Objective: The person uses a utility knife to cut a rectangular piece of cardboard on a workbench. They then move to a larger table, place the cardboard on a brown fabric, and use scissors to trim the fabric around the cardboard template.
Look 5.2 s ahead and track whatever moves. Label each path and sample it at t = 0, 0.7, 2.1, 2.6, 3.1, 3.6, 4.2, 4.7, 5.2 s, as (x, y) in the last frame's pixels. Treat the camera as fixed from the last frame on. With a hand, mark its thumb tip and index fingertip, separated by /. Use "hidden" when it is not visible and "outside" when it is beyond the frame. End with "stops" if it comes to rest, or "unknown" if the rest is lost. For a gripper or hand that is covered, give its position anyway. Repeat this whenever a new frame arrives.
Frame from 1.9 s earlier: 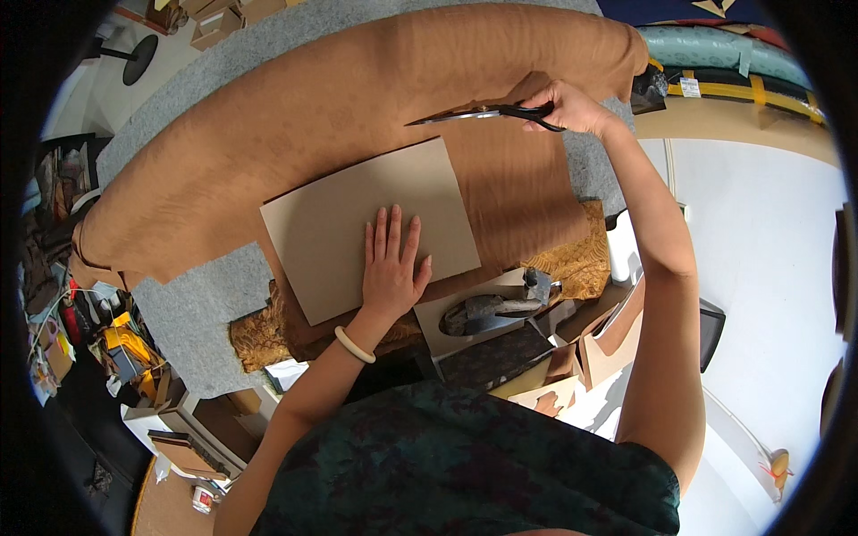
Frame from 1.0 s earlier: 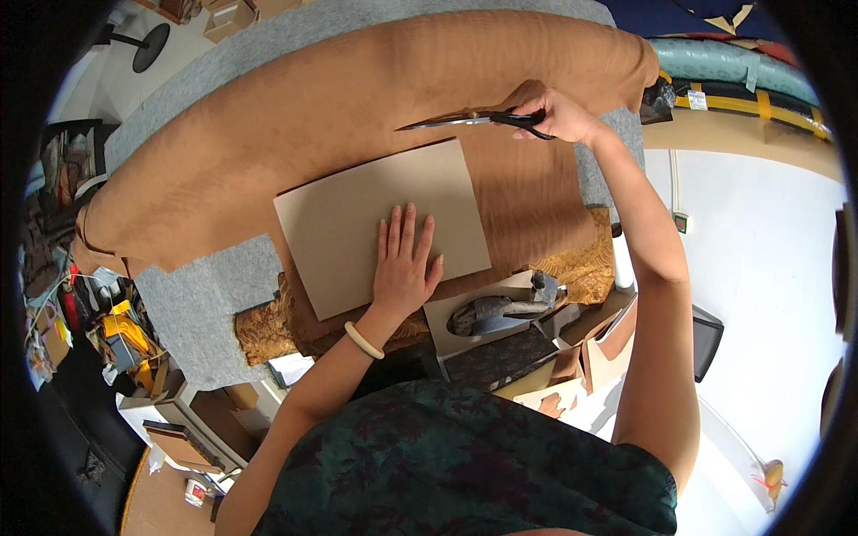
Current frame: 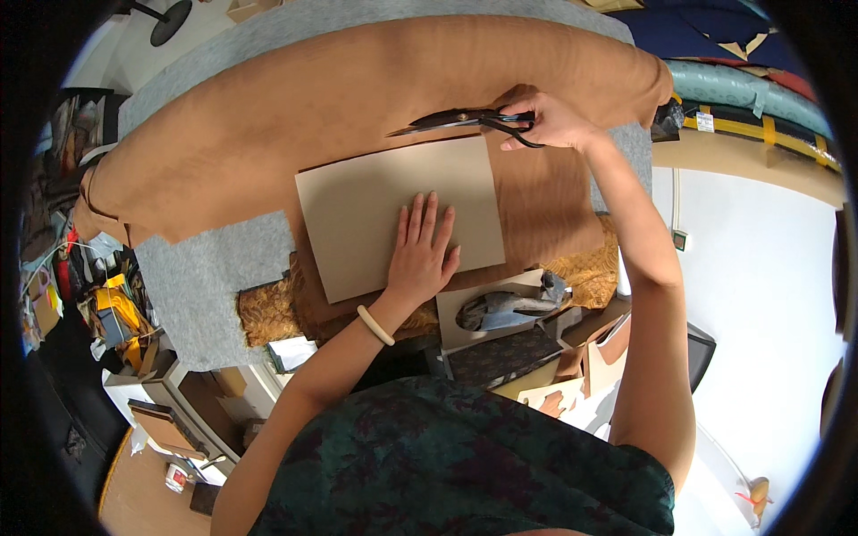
black scissors: (477, 118) (452, 122) (389, 124) (364, 129) (353, 130) (355, 131) (350, 250) (314, 273) (302, 259)
right hand: (506, 147)/(500, 124) (483, 155)/(479, 133) (420, 152)/(422, 135) (393, 151)/(395, 136) (384, 156)/(381, 136) (385, 153)/(382, 138) (357, 294)/(365, 286) (319, 304)/(323, 318) (302, 284)/(307, 299)

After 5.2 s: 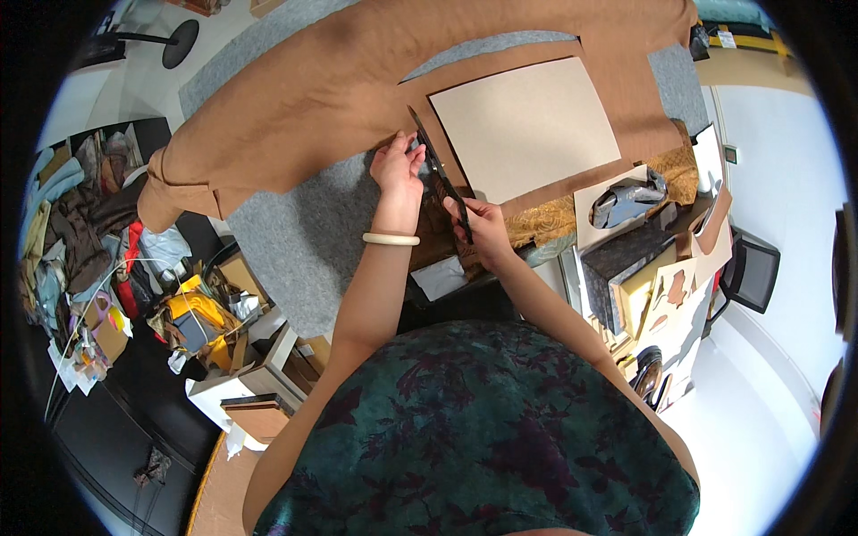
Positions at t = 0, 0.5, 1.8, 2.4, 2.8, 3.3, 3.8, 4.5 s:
black scissors: (442, 177) (442, 174) (439, 159) (629, 93) (598, 87) (532, 124) (326, 332) (270, 416)
rectangular cardboard sheet: (526, 127) (526, 127) (526, 127) (524, 124) (518, 126) (337, 402) (355, 518) (364, 519)
brown fabric piece: (520, 131) (520, 131) (520, 131) (515, 127) (517, 127) (322, 385) (340, 505) (354, 519)
left hand: (399, 130)/(399, 137) (397, 131)/(398, 138) (390, 134)/(396, 139) (458, 145)/(437, 156) (464, 144)/(441, 134) (342, 433)/(324, 439) (367, 509)/(363, 515) (387, 521)/(390, 524)
right hand: (447, 201)/(451, 217) (446, 199)/(448, 211) (443, 185)/(440, 188) (595, 108)/(621, 115) (587, 112)/(609, 111) (532, 160)/(542, 135) (364, 336)/(350, 329) (283, 413)/(270, 409)

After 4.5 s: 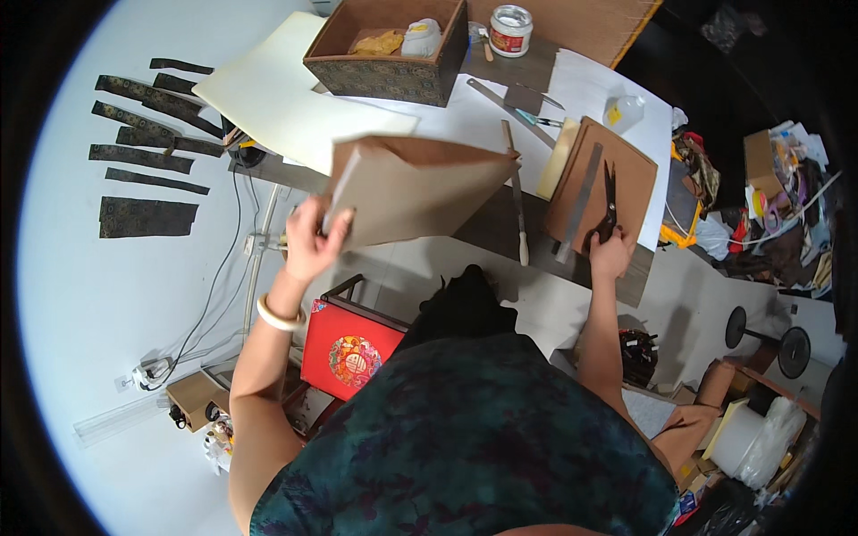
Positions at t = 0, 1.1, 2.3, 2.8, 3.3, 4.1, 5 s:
rectangular cardboard sheet: (409, 196) (375, 155) (375, 155) hidden hidden hidden hidden
brown fabric piece: (422, 167) (374, 162) (374, 162) hidden hidden hidden hidden
cream foam sheet: (292, 100) (195, 43) (474, 48) (732, 400) (743, 444) (796, 347) (788, 364)
left hand: (348, 213)/(333, 209) (138, 63)/(131, 71) (358, 8)/outside (690, 415)/(693, 431) (752, 385)/(757, 398) (812, 288)/(813, 283) (788, 356)/(789, 355)
right hand: (598, 234)/(613, 229) (364, 167)/(367, 156) (543, 260)/(560, 243) (692, 440)/(696, 423) (748, 453)/(752, 441) (771, 413)/(767, 413) (790, 347)/(786, 363)

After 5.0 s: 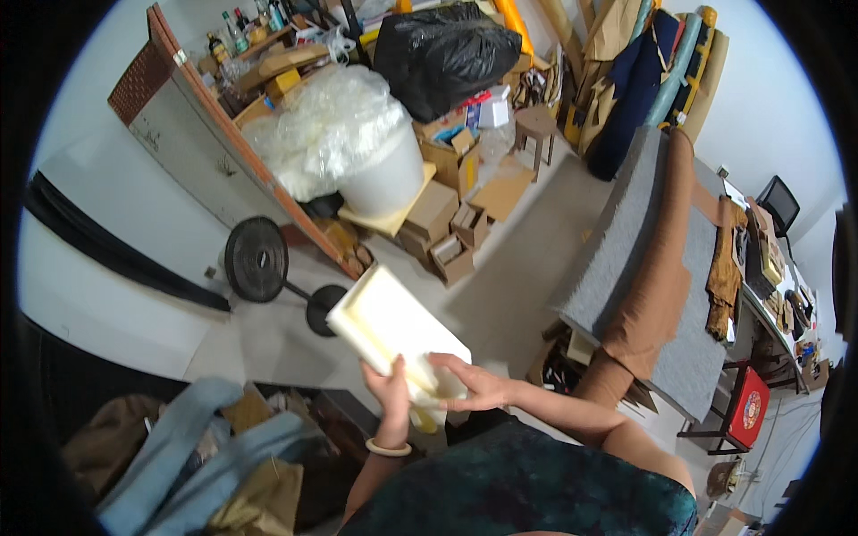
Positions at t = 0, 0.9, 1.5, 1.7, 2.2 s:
cream foam sheet: (398, 335) (575, 145) (566, 32) outside (419, 21)
large black plastic bag: (442, 56) (442, 56) (447, 60) (463, 61) (461, 65)
left hand: (400, 356)/(380, 343) (418, 98)/(418, 92) (424, 21)/(402, 17) (450, 30)/(433, 16) (460, 32)/(445, 16)
right hand: (442, 409)/(431, 358) (593, 147)/(599, 158) (577, 42)/(581, 41) (544, 0)/outside (425, 18)/(419, 18)

